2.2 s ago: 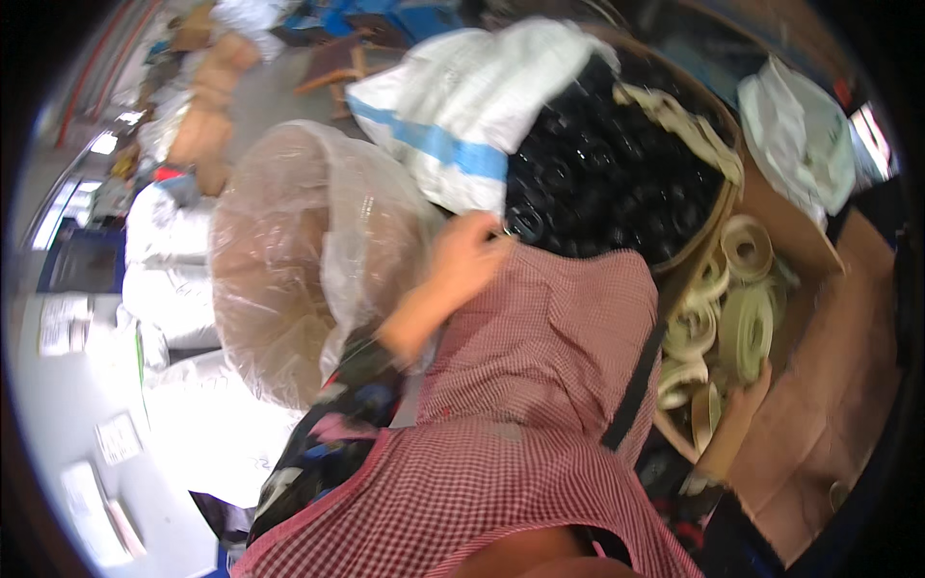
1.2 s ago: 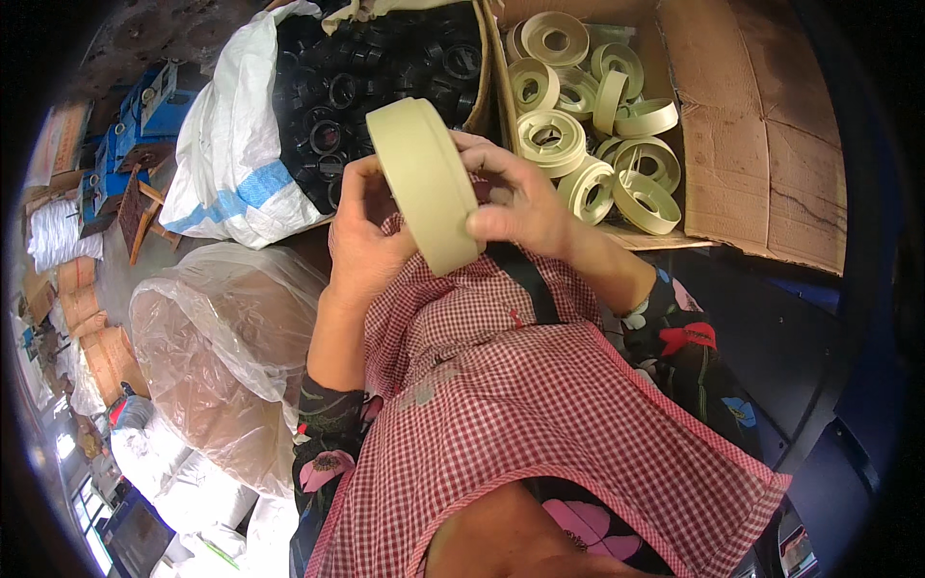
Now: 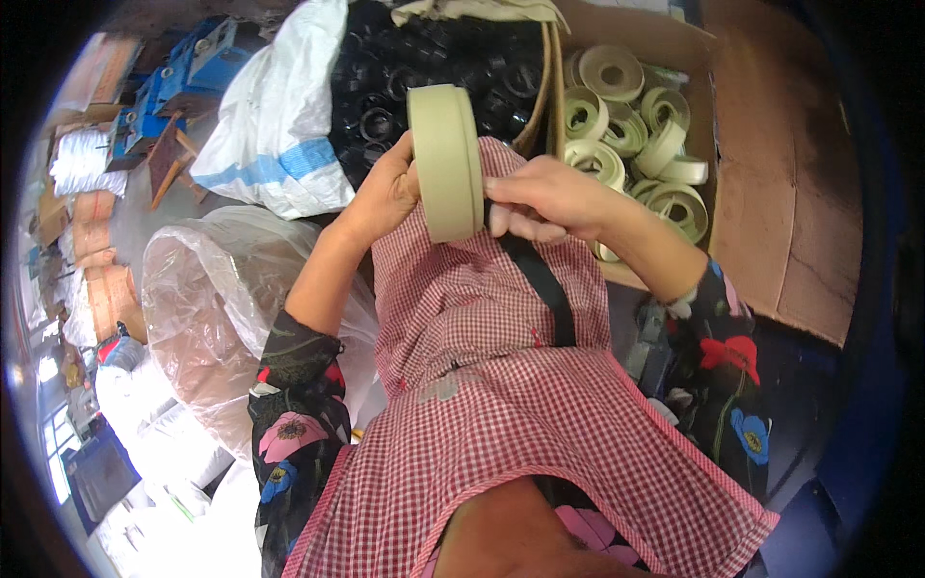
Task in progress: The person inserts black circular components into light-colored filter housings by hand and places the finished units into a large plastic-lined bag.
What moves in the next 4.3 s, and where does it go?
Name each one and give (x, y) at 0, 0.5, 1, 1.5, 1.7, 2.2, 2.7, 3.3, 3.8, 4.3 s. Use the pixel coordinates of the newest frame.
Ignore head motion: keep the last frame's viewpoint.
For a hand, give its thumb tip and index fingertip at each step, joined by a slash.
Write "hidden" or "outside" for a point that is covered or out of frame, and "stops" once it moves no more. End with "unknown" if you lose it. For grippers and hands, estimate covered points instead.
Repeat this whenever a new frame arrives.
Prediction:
beige filter housing: (445, 162) (379, 150) (389, 152) (365, 179) (373, 161) stops
beige filter housing: (593, 166) (593, 166) (593, 166) (593, 166) (593, 166) (585, 180) (569, 128) (451, 203) (430, 169) (391, 172)
beige filter housing: (581, 114) (581, 114) (581, 114) (581, 114) (581, 114) (581, 114) (581, 114) (581, 114) (581, 114) (594, 129)
black circular insert: hidden (386, 147) (389, 165) (378, 180) (378, 178) (378, 173) (378, 165) (378, 165) (378, 165) hidden
black circular insert: hidden hidden hidden hidden hidden (396, 110) (485, 140) (481, 204) (424, 185) (392, 175)
left hand: (444, 158)/(445, 135) (404, 154)/(376, 133) (409, 176)/(380, 147) (399, 192)/(376, 168) (404, 130)/(391, 120) (411, 121)/(401, 114) (491, 175)/(480, 157) (437, 192)/(462, 178) (430, 163)/(433, 146) (388, 158)/(376, 152)
right hand: (488, 188)/(498, 226) (795, 197)/(785, 117) (764, 154)/(769, 88) (671, 128)/(685, 58) (650, 117)/(666, 58) (572, 209)/(574, 185) (577, 174)/(585, 131) (500, 272)/(477, 217) (472, 169)/(489, 187) (583, 128)/(599, 131)

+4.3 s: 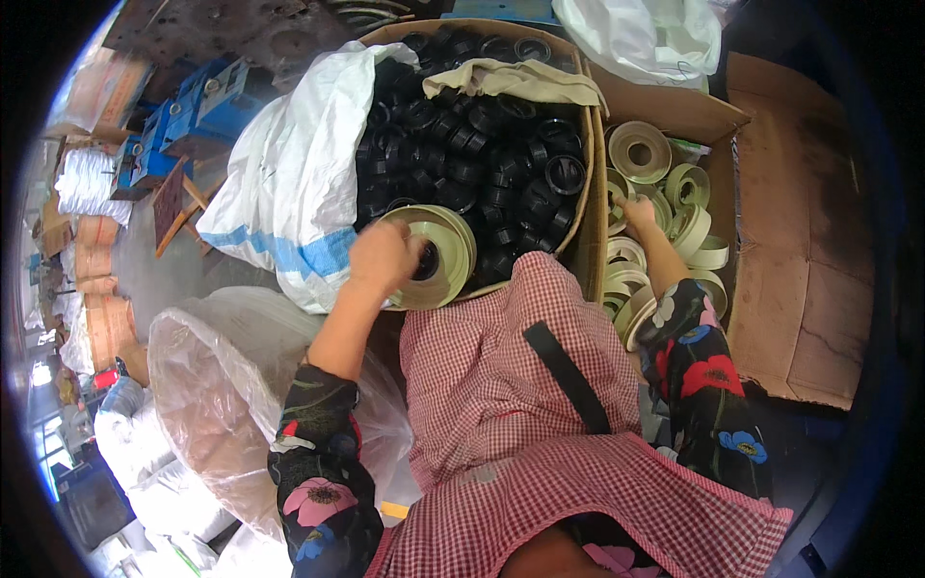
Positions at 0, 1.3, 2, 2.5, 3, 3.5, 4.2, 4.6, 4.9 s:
beige filter housing: (617, 199) (527, 364) (438, 238) (409, 257) stops
beige filter housing: hidden (708, 340) (708, 340) (700, 299) (625, 316) (660, 330) (629, 301) (545, 408) (498, 409)
black circular insert: hidden (514, 343) hidden hidden hidden hidden (409, 263) stops
black circular insert: hidden hidden hidden hidden hidden hidden (607, 293) (551, 294) (508, 295)
left hand: (419, 241)/(404, 231) (485, 303)/(497, 271) (454, 260)/(427, 221) (464, 181)/(447, 176) (452, 167)/(444, 159) (472, 197)/(491, 183) (602, 344)/(601, 314) (576, 349)/(594, 303) (531, 306)/(531, 251)
right hand: (608, 199)/(622, 201) (556, 439)/(576, 435) (629, 293)/(636, 262) (679, 332)/(687, 315) (624, 337)/(639, 297) (637, 359)/(645, 317) (652, 319)/(634, 260) (593, 425)/(594, 379) (591, 454)/(580, 287)

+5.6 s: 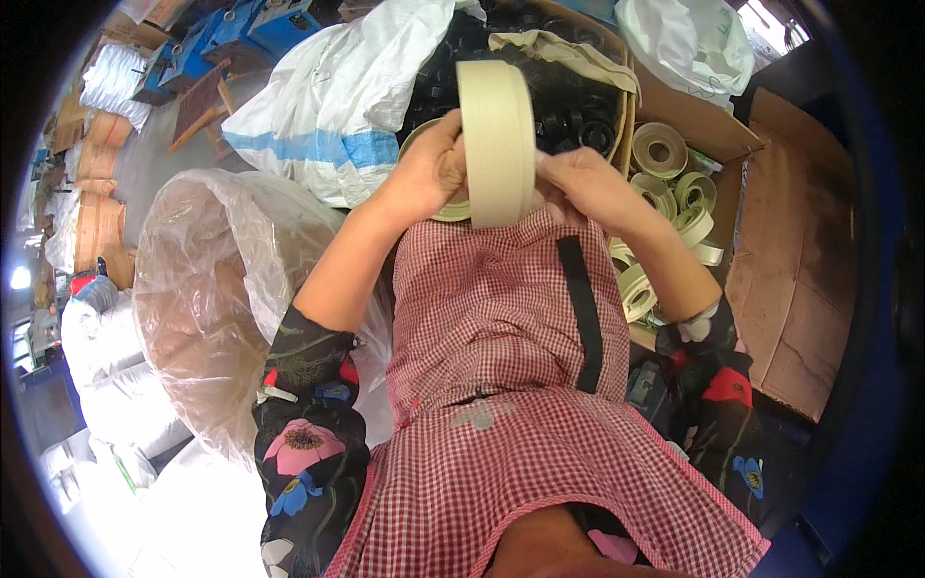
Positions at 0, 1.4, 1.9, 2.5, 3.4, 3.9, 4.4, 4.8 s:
beige filter housing: hidden (121, 298) (264, 277) (371, 255) hidden hidden hidden hidden
beige filter housing: (431, 166) hidden (297, 303) hidden hidden hidden hidden hidden
beige filter housing: (496, 142) (117, 398) (281, 315) (353, 272) hidden hidden hidden hidden
beige filter housing: (697, 228) (697, 228) (697, 228) (697, 228) (697, 228) (698, 251) (685, 242) (555, 152)
black circular insert: hidden hidden hidden hidden hidden hidden (411, 128) (443, 154)
left hand: (489, 152)/(484, 117) (106, 319)/(115, 267) (249, 299)/(264, 280) (337, 253)/(366, 253) (176, 261)/(184, 252) (447, 161)/(432, 137) (434, 143)/(422, 141) (529, 178)/(528, 152)
right hand: (532, 149)/(541, 203) (137, 367)/(88, 320) (296, 235)/(270, 181) (296, 245)/(271, 195) (573, 200)/(583, 187) (678, 238)/(711, 249) (698, 251)/(695, 249) (605, 171)/(598, 150)

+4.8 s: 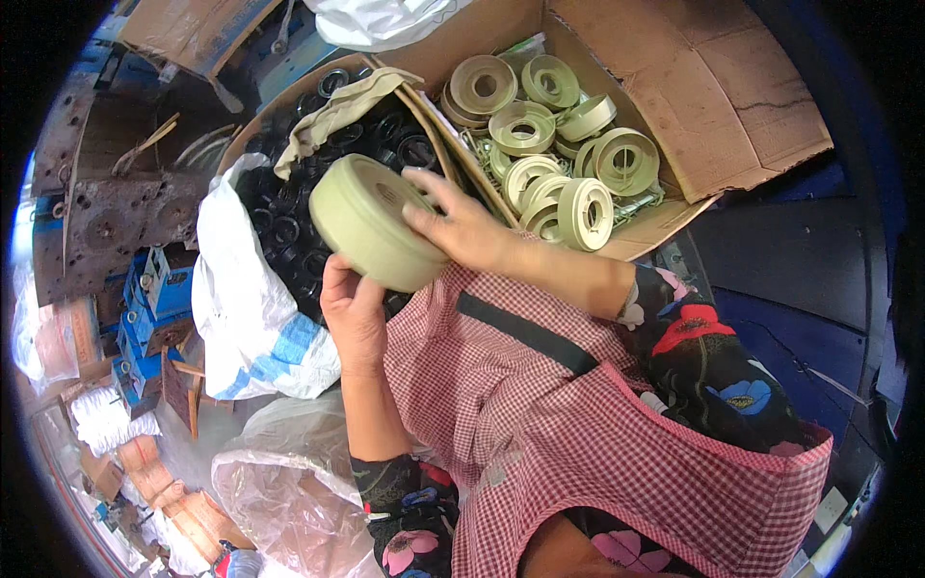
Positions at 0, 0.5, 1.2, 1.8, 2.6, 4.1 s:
beige filter housing: (379, 221) (378, 315) (385, 300) (392, 294) (346, 303) (346, 303)
beige filter housing: (585, 214) (585, 214) (585, 214) (585, 214) (580, 205) (396, 309)
black circular insert: (347, 273) (416, 275) (402, 263) (387, 287) (375, 307) hidden
left hand: (385, 261)/(367, 242) (372, 303)/(374, 275) (358, 286)/(362, 261) (397, 293)/(384, 259) (325, 247)/(314, 266) (401, 325)/(381, 277)
right hand: (419, 192)/(407, 172) (425, 321)/(391, 294) (430, 366)/(398, 287) (416, 250)/(403, 274) (560, 201)/(579, 200) (431, 295)/(438, 275)

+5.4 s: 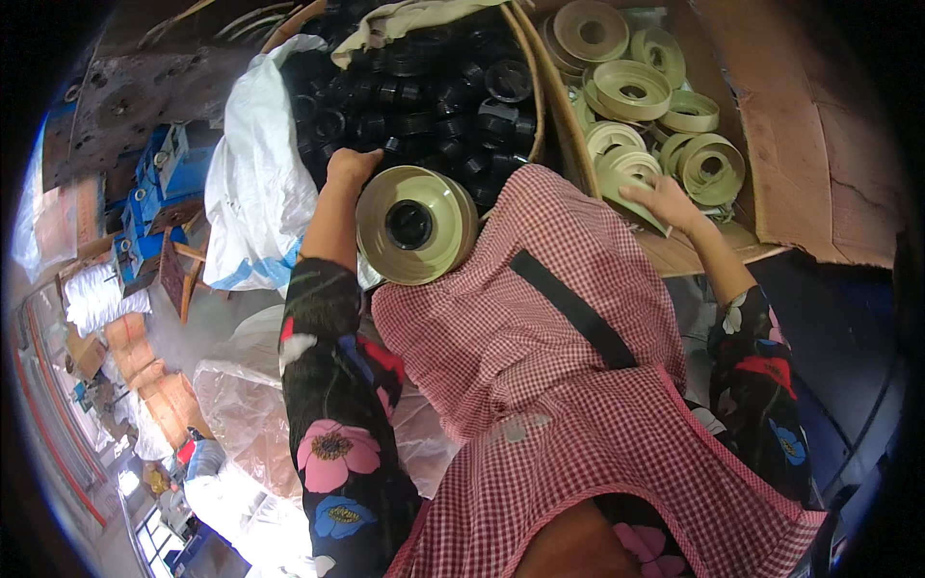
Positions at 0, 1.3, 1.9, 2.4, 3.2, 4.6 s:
beige filter housing: (636, 188) (495, 365) (413, 220) (413, 229) (413, 229) hidden
beige filter housing: hidden (643, 202) (643, 202) (628, 180) (610, 91) (383, 229)
black circular insert: (361, 147) (518, 353) (401, 207) (396, 233) hidden hidden
black circular insert: hidden hidden hidden (325, 128) (446, 127) (385, 226)
left hand: (377, 155)/(356, 164) (466, 340)/(499, 296) (427, 230)/(385, 191) (338, 143)/(329, 130) (456, 178)/(437, 158) (401, 234)/(370, 196)
right hand: (625, 192)/(634, 189) (554, 386)/(531, 410) (579, 145)/(571, 168) (593, 184)/(623, 186) (616, 164)/(619, 94) (590, 166)/(605, 161)

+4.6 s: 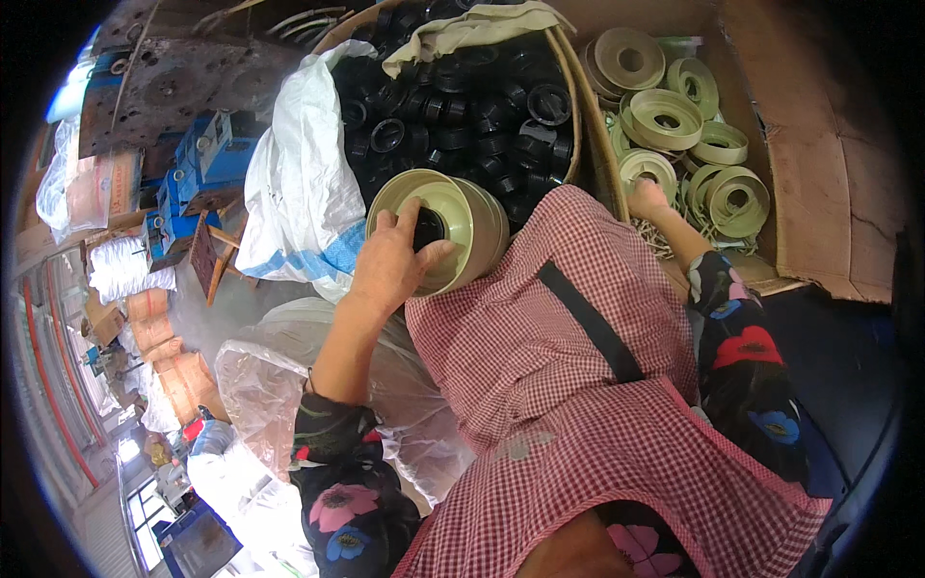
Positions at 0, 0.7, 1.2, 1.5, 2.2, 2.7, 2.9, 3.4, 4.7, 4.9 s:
beige filter housing: hidden hidden hidden hidden hidden (481, 225) (466, 211) (262, 272) (381, 278) (384, 283)
beige filter housing: hidden hidden hidden hidden hidden (468, 219) (442, 210) (258, 277) (410, 286) (414, 289)
beige filter housing: hidden hidden hidden hidden hidden (453, 222) (417, 217) (234, 335) (412, 295) (415, 297)
beige filter housing: (426, 231) (415, 230) (415, 230) (415, 230) (429, 221) (436, 216) (388, 217) (223, 333) (418, 298) (421, 299)
beige filter housing: (647, 176) (656, 162) (497, 219) (451, 281) (432, 225) (399, 219) (351, 228) (201, 379) (413, 309) (417, 309)
black circular insert: hidden (375, 135) (466, 209) (438, 208) (406, 208) (392, 208) hidden hidden hidden hidden
left hand: (441, 239)/(415, 199) (388, 147)/(383, 140) (500, 248)/(454, 181) (469, 265)/(456, 199) (422, 244)/(390, 173) (438, 271)/(394, 213) (383, 242)/(368, 216) (204, 364)/(196, 328) (376, 319)/(388, 299) (379, 320)/(394, 311)
right hand: (624, 191)/(639, 187) (662, 172)/(661, 166) (575, 338)/(520, 161) (533, 397)/(509, 219) (476, 198)/(483, 234) (459, 162)/(459, 184) (444, 167)/(444, 184) (265, 328)/(261, 267) (362, 390)/(336, 359) (362, 394)/(336, 363)

